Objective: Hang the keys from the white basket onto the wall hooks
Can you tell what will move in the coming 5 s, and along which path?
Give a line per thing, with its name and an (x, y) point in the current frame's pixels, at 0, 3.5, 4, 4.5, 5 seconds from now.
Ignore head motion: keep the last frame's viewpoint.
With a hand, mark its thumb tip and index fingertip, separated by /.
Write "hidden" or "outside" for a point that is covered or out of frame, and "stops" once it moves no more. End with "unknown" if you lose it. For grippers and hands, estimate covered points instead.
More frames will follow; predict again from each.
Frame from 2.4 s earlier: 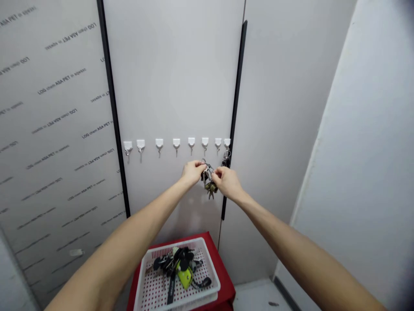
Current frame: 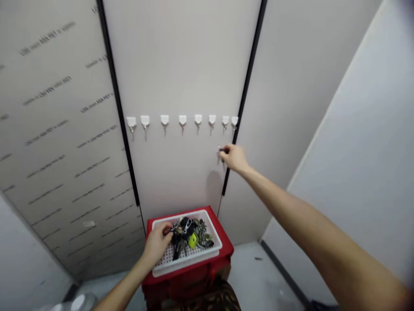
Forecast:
black-headed keys on silver clip: (173, 230) hidden (173, 226) (155, 217) (132, 159)
right hand: (219, 155)/(218, 154) (205, 232)/(205, 235) (191, 220)/(188, 221) (168, 212)/(163, 210) (140, 145)/(138, 139)

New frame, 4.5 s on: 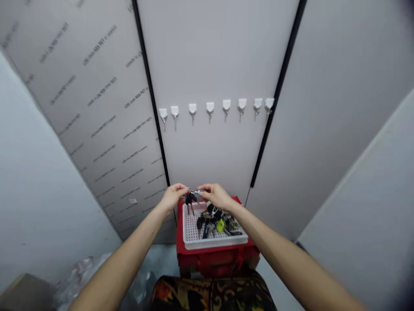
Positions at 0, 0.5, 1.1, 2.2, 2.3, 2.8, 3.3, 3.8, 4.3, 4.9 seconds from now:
black-headed keys on silver clip: (191, 197) (172, 145) (165, 141) stops
black-headed keys on silver clip: (213, 210) (213, 210) (213, 210) (210, 218) (212, 217) (198, 182) (178, 133) (180, 142) stops
black-headed keys on small ring: hidden hidden hidden hidden hidden (208, 215) (208, 215) (208, 215) (210, 214) (208, 205)
left hand: (191, 191)/(189, 192) (173, 137)/(177, 142) (165, 132)/(168, 137) (206, 218)/(207, 216) (209, 221)/(209, 219) (197, 173)/(200, 180) (175, 123)/(177, 131) (178, 137)/(178, 140) (177, 175)/(178, 169) (206, 214)/(207, 205)
right hand: (200, 195)/(196, 193) (175, 133)/(173, 128) (168, 133)/(166, 130) (215, 212)/(213, 209) (216, 212)/(213, 211) (193, 163)/(191, 160) (175, 117)/(174, 117) (186, 136)/(184, 134) (212, 212)/(210, 209) (207, 202)/(207, 204)

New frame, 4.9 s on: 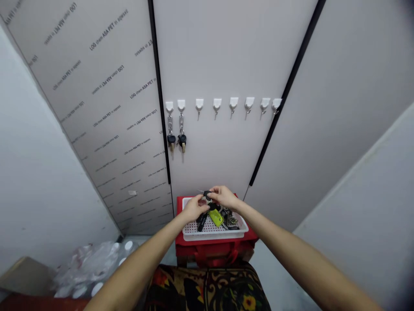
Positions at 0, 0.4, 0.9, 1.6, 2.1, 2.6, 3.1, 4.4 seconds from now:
black-headed keys on small ring: (210, 199) (206, 187) (199, 172) (198, 121) (198, 126) stops
keychain with black strap and neon green tag: (215, 218) (215, 218) (215, 218) (215, 218) (215, 218) (213, 219) (213, 211) (215, 189)
left hand: (207, 207)/(208, 199) (204, 183)/(202, 181) (190, 171)/(187, 164) (196, 129)/(196, 119) (192, 185)/(194, 178) (201, 218)/(205, 214) (200, 215)/(203, 212) (213, 178)/(213, 182)
right hand: (208, 195)/(208, 197) (205, 181)/(205, 182) (200, 168)/(203, 170) (200, 113)/(198, 113) (207, 181)/(204, 180) (212, 209)/(210, 210) (217, 200)/(217, 203) (221, 177)/(220, 175)

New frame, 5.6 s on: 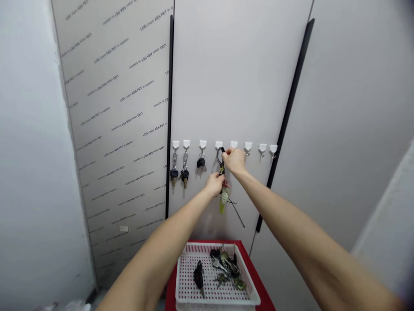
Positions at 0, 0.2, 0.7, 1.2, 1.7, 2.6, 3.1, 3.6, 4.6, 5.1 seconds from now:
keychain with black strap and neon green tag: (224, 187) (220, 189) (216, 193) stops
black-headed keys on small ring: (198, 276) (198, 276) (198, 276) (199, 277) (199, 251) (234, 164) stops
black and silver keys on large ring: hidden hidden hidden hidden hidden (237, 261) (237, 261) (225, 261) (224, 240) (230, 232)
left hand: (224, 176)/(226, 179) (222, 177)/(224, 179) (217, 186)/(219, 182) (200, 263)/(202, 254) (200, 249)/(204, 246) (232, 171)/(233, 160) (225, 190)/(225, 179) (213, 262)/(213, 252) (221, 238)/(224, 241) (228, 228)/(233, 229)
right hand: (224, 154)/(223, 156) (222, 156)/(221, 158) (223, 175)/(221, 173) (207, 275)/(201, 269) (207, 252)/(201, 250) (238, 156)/(239, 159) (239, 165)/(238, 167) (231, 267)/(227, 265) (227, 220)/(229, 224) (233, 223)/(226, 221)

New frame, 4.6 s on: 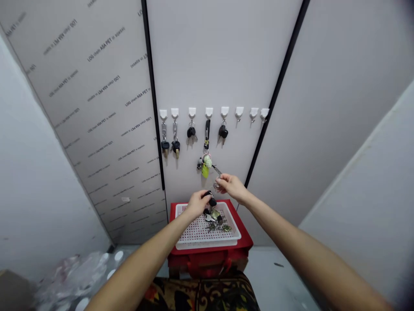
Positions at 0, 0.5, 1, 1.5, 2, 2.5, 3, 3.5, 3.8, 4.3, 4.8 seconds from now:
black and silver keys on large ring: (212, 196) (217, 188) (233, 150) (240, 127) (236, 132) stops
black keys with metal clasp: (208, 212) (208, 212) (208, 212) (208, 212) (208, 212) (207, 214) (207, 217) (211, 204) (214, 193) (241, 153) (253, 126)
left hand: (211, 196)/(214, 198) (216, 186)/(221, 187) (227, 155)/(230, 148) (238, 144)/(239, 135) (224, 173)/(226, 165) (200, 208)/(203, 203) (201, 214)/(206, 208) (210, 203)/(213, 203) (215, 188)/(216, 191) (232, 158)/(232, 157) (235, 165)/(235, 162)
right hand: (216, 181)/(217, 184) (220, 181)/(215, 181) (238, 143)/(240, 146) (242, 120)/(244, 122) (236, 151)/(234, 148) (211, 219)/(211, 217) (215, 218)/(213, 219) (218, 197)/(219, 197) (223, 188)/(219, 185) (244, 148)/(245, 152) (256, 120)/(256, 123)

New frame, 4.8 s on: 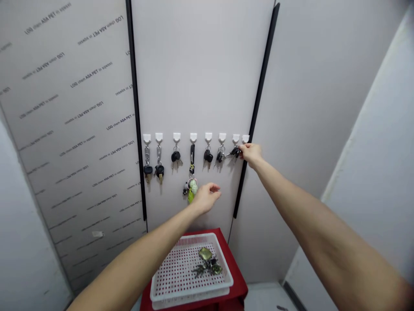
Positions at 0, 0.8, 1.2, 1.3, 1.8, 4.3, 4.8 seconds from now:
large bunch of metal keys with brass tag: (208, 262) (208, 262) (204, 261) (203, 263) (207, 256) (238, 167) (240, 166)
left hand: (219, 194)/(220, 190) (207, 209)/(208, 206) (193, 255)/(196, 251) (191, 258)/(194, 254) (202, 263)/(202, 246) unknown
right hand: (238, 147)/(238, 150) (238, 164)/(236, 163) (212, 269)/(208, 265) (210, 271)/(206, 267) (205, 247)/(208, 252) (234, 172)/(234, 174) (222, 183)/(223, 184)

